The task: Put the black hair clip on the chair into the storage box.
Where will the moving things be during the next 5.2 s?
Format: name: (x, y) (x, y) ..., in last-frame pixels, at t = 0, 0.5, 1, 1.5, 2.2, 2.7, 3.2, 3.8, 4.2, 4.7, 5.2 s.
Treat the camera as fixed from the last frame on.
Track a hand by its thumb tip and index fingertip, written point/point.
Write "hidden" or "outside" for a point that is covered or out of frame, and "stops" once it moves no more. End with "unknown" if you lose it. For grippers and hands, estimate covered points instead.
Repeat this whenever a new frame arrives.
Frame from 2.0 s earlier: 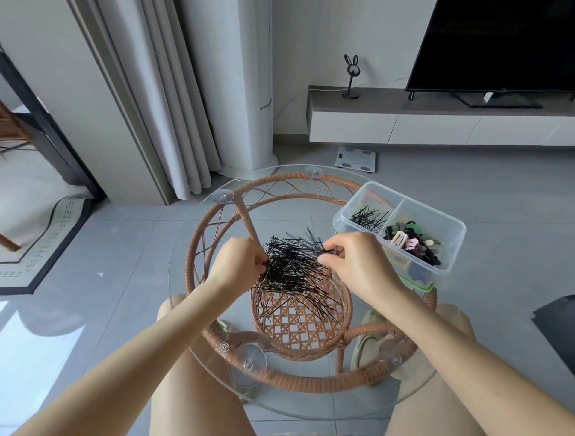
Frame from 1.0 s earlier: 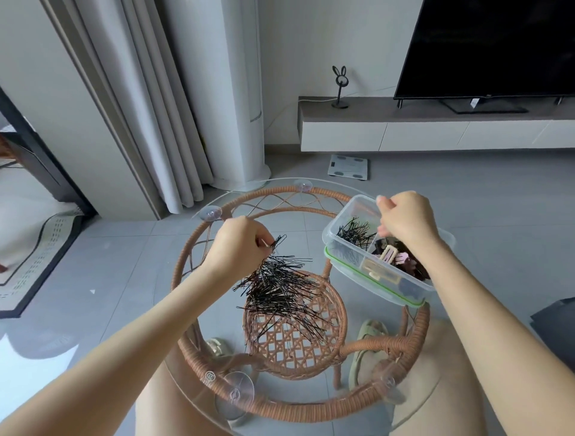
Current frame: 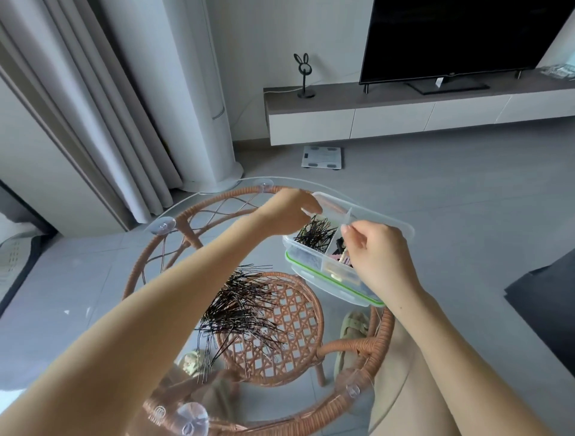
pile of black hair pins: (238, 306) (238, 306) (231, 301) (222, 309) (225, 317) (225, 317) (225, 317) (228, 307) (223, 326) (228, 324) (225, 319)
small bunch of black hair pins: hidden hidden hidden (206, 310) (209, 270) (296, 205) hidden hidden hidden hidden hidden
left hand: (302, 214)/(320, 208) (200, 298)/(191, 281) (230, 330)/(225, 295) (201, 309)/(199, 304) (197, 272)/(202, 274) (271, 209)/(277, 220) (311, 234)/(310, 237) (228, 260)/(232, 252) (227, 296)/(244, 292) (240, 349)/(210, 308) (209, 320)/(200, 323)
right hand: (344, 223)/(356, 250) (252, 365)/(284, 307) (246, 311)/(249, 296) (259, 292)/(271, 308) (315, 220)/(318, 224) (349, 206)/(358, 230) (355, 227)/(357, 238) (250, 286)/(259, 258) (243, 309)/(240, 291) (239, 340)/(253, 285) (253, 314)/(252, 302)

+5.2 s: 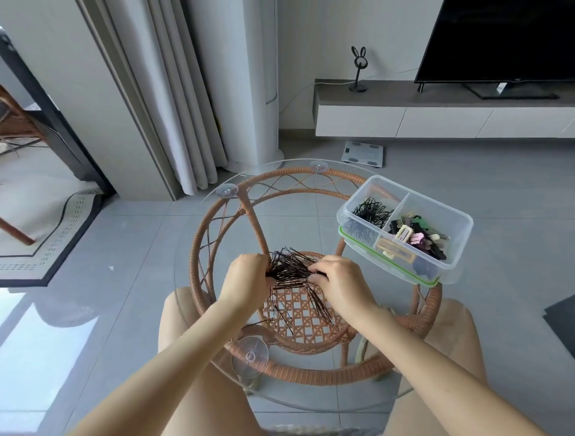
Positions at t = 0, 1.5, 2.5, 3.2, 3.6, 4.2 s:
pile of black hair pins: (291, 271) (299, 270) (299, 270) (286, 275) (283, 281) (292, 297)
small bunch of black hair pins: (274, 270) (361, 167) hidden hidden hidden hidden
left hand: (270, 273)/(261, 274) (345, 164)/(348, 175) (350, 185)/(351, 190) (268, 248)/(283, 245) (262, 263)/(259, 251) (286, 333)/(280, 264)
right hand: (309, 274)/(308, 265) (382, 188)/(379, 200) (386, 199)/(378, 210) (308, 257)/(303, 242) (283, 263)/(272, 258) (290, 334)/(318, 270)

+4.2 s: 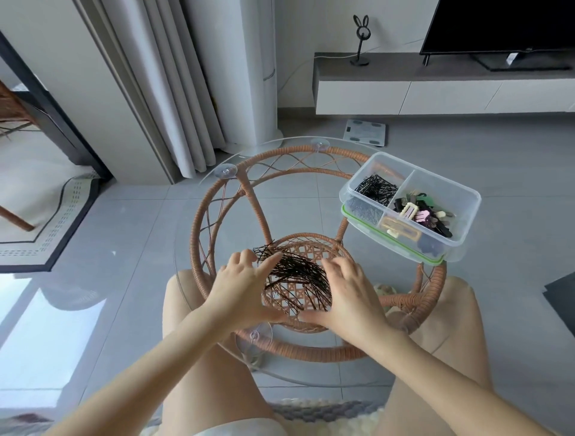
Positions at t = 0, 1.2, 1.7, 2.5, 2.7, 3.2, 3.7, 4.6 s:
pile of black hair pins: (295, 277) (298, 266) (298, 266) (298, 266) (298, 266) (298, 266) (298, 266) (295, 254)
small bunch of black hair pins: hidden (348, 218) (378, 188) hidden hidden hidden hidden hidden
small bunch of black hair pins: hidden (280, 214) (304, 180) hidden hidden hidden hidden hidden
left hand: (290, 313)/(282, 245) (274, 217)/(277, 214) (296, 184)/(299, 179) (372, 177)/(372, 177) (373, 173)/(368, 177) (356, 186)/(382, 188) (319, 181)/(330, 183) (276, 228)/(284, 224)
right hand: (294, 313)/(321, 251) (350, 222)/(346, 219) (384, 179)/(391, 177) (430, 168)/(414, 170) (418, 178)/(405, 184) (377, 202)/(373, 209) (357, 232)/(358, 220) (318, 228)/(307, 220)

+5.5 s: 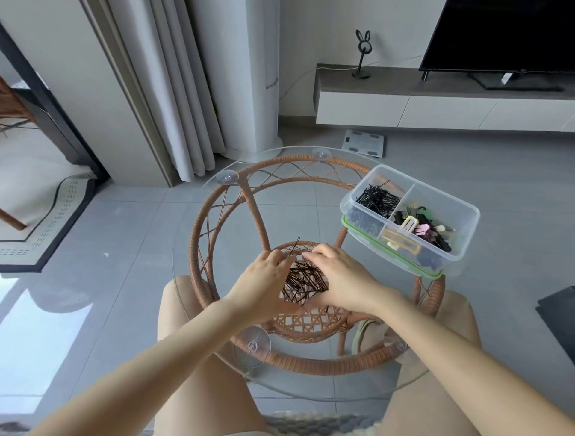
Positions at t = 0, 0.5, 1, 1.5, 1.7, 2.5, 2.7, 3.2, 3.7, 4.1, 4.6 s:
pile of black hair pins: (303, 280) (296, 269) (297, 271) (297, 271) (297, 271) (297, 271) (297, 271) (301, 273) (301, 278) (311, 286) (303, 288)
small bunch of black hair pins: hidden hidden (290, 229) (331, 196) (362, 179) hidden hidden hidden hidden hidden hidden
left hand: (306, 304)/(297, 249) (282, 265)/(280, 262) (288, 236)/(285, 242) (339, 190)/(333, 195) (367, 179)/(362, 182) (314, 190)/(310, 194) (266, 240)/(262, 234) (282, 227)/(294, 222) (329, 295)/(285, 264) (305, 286)/(307, 269) (293, 290)/(292, 273)
right hand: (301, 302)/(301, 248) (312, 265)/(316, 268) (371, 201)/(369, 209) (376, 181)/(379, 197) (400, 181)/(390, 193) (371, 227)/(361, 228) (341, 265)/(340, 252) (322, 247)/(315, 235) (304, 252)/(285, 245) (313, 304)/(304, 268) (295, 298)/(319, 268)

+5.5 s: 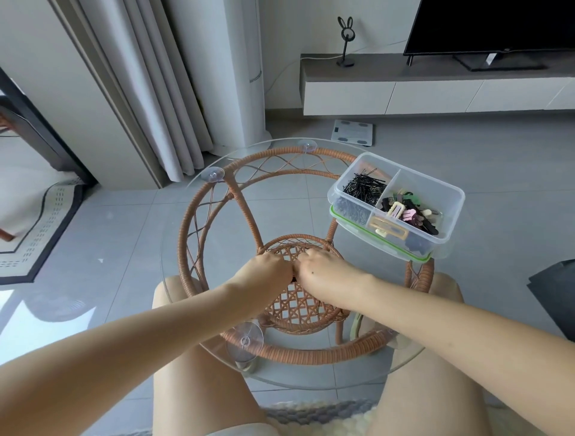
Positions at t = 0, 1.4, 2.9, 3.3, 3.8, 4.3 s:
pile of black hair pins: (294, 277) (301, 278) (296, 272) (292, 255) (363, 166) hidden
left hand: (273, 266)/(279, 265) (352, 164)/(355, 170) (270, 277)/(275, 269) (288, 259)/(284, 255) (347, 167)/(351, 167) (341, 170)/(336, 185)
right hand: (314, 265)/(301, 266) (377, 168)/(369, 170) (317, 264)/(306, 258) (376, 177)/(381, 193) (387, 163)/(383, 180) (441, 210)/(464, 196)

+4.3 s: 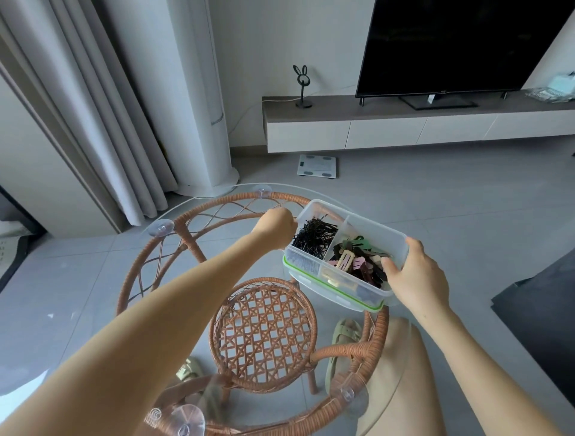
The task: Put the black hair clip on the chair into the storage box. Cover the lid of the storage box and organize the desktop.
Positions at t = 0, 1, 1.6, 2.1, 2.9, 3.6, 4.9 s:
clear plastic storage box: (346, 253) (235, 318) stops
green-rimmed flower-print lid: (339, 277) (339, 277) (338, 254) (291, 221) (239, 313) (236, 308) (234, 309)
left hand: (290, 219)/(285, 235) (182, 307)/(165, 291) (228, 327)/(197, 283) (214, 334)/(198, 275) (169, 292)/(164, 311) (170, 286)/(164, 301) (174, 287)/(172, 319)
right hand: (387, 257)/(407, 240) (318, 279)/(326, 280) (332, 275)/(336, 264) (335, 219)/(329, 221) (241, 250)/(252, 253) (243, 247)/(253, 252) (286, 282)/(315, 300)

